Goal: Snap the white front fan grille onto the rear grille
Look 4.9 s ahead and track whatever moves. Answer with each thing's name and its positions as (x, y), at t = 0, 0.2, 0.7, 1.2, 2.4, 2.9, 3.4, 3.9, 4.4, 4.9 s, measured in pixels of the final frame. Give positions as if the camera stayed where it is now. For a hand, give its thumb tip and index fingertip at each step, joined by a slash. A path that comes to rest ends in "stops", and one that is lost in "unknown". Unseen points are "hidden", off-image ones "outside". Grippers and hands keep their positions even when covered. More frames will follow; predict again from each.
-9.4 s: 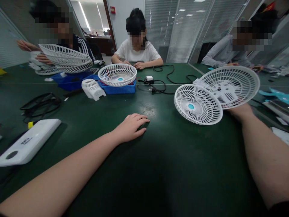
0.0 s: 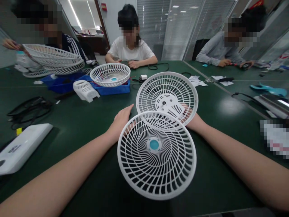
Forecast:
white front fan grille with blue center cap: (156, 151) (155, 155) (155, 156) (155, 157) (156, 159) (156, 160) (156, 162) (156, 162) (158, 164) (172, 108)
white rear fan grille with motor housing: (167, 102) (162, 106) (162, 107) (162, 107) (163, 107) (163, 107) (162, 107) (162, 107) (162, 106) (164, 103)
left hand: (137, 121)/(133, 105) (138, 122)/(133, 101) (138, 124)/(141, 107) (139, 124)/(142, 109) (142, 133)/(146, 114) (140, 136)/(145, 115) (142, 137)/(148, 119) (141, 138)/(147, 120) (142, 140)/(147, 120) (146, 140)/(146, 122)
right hand: (171, 120)/(168, 111) (169, 123)/(162, 114) (179, 123)/(173, 109) unknown

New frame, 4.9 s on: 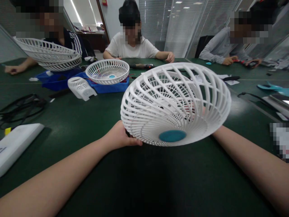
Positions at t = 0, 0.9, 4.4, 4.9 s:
white front fan grille with blue center cap: (174, 108) (164, 109) stops

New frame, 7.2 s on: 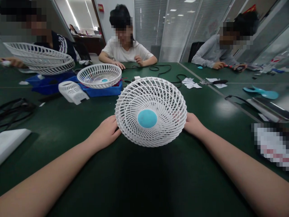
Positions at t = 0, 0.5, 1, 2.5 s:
left hand: (124, 127)/(127, 120) (124, 129)/(127, 122) (124, 129)/(126, 123) (122, 126)/(123, 126)

